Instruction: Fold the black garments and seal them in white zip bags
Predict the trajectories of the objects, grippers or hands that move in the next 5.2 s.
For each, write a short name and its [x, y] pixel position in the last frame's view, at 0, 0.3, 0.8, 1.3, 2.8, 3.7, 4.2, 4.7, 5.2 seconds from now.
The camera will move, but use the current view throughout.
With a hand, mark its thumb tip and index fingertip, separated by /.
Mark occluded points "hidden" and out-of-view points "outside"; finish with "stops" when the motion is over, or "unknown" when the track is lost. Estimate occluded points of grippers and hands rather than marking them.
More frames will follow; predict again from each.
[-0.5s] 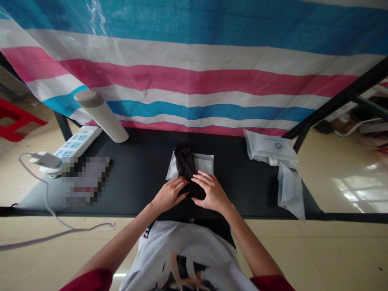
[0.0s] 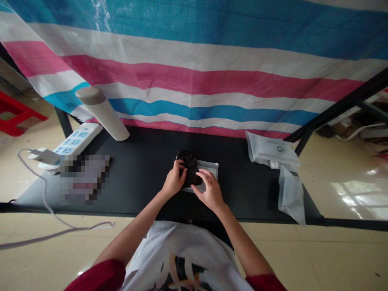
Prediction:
black garment: [189, 167] [189, 167] [189, 166] [191, 162] [187, 187] [192, 179] hidden hidden hidden
white zip bag with logo: [202, 172] [202, 172] [202, 172] [195, 177] [172, 164] [180, 159] [183, 168] [185, 169] [185, 171]
left hand: [187, 170]/[185, 163] [187, 170]/[186, 163] [190, 175]/[186, 165] [199, 191]/[199, 182] [173, 185]/[175, 183] [182, 174]/[184, 175] [196, 182]/[197, 185] [195, 196]/[199, 191] [198, 193]/[199, 196]
right hand: [195, 185]/[195, 173] [195, 188]/[189, 180] [195, 177]/[191, 169] [195, 157]/[195, 152] [196, 189]/[182, 179] [198, 173]/[194, 169] [194, 168]/[191, 167] [198, 190]/[201, 186] [200, 190]/[207, 187]

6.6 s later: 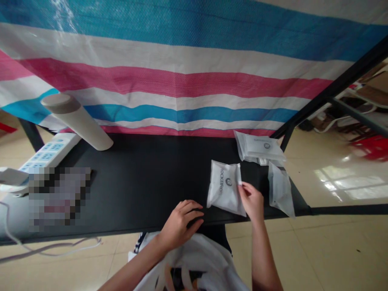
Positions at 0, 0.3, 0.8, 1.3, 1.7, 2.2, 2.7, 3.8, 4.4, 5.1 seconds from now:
white zip bag with logo: [226, 187] [254, 185] stops
white zip bag with logo: [280, 188] [279, 180] [203, 180] [180, 193] [183, 214] [172, 208] [175, 193] [179, 191] [180, 198] [180, 198]
black garment: hidden hidden hidden hidden hidden hidden hidden [214, 179] [184, 181] [188, 175]
left hand: [202, 220]/[205, 216] [193, 215]/[198, 213] [168, 184]/[173, 179] [176, 179]/[173, 182] [181, 181]/[180, 188] [174, 173]/[172, 180] [187, 169]/[183, 155] [193, 189]/[190, 171] [166, 181]/[160, 175] [168, 183]/[168, 181]
right hand: [240, 187]/[240, 184] [271, 189]/[293, 185] [222, 194]/[224, 175] [184, 214]/[187, 188] [189, 179]/[188, 175] [189, 196]/[190, 203] [200, 197]/[198, 191] [219, 177]/[217, 173] [208, 184]/[208, 178] [218, 181]/[218, 171]

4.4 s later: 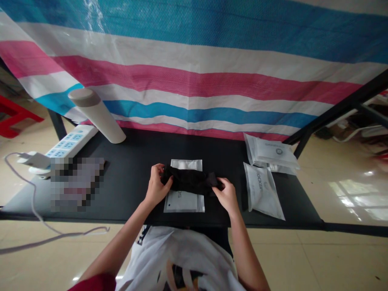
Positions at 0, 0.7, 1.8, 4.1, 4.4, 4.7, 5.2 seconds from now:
black garment: [190, 179] [194, 174] [179, 176] [185, 170] stops
left hand: [173, 177]/[167, 171] [175, 179]/[175, 178] [141, 155]/[143, 154] unknown
right hand: [214, 185]/[214, 178] [225, 183]/[225, 173] [219, 185]/[216, 179] unknown

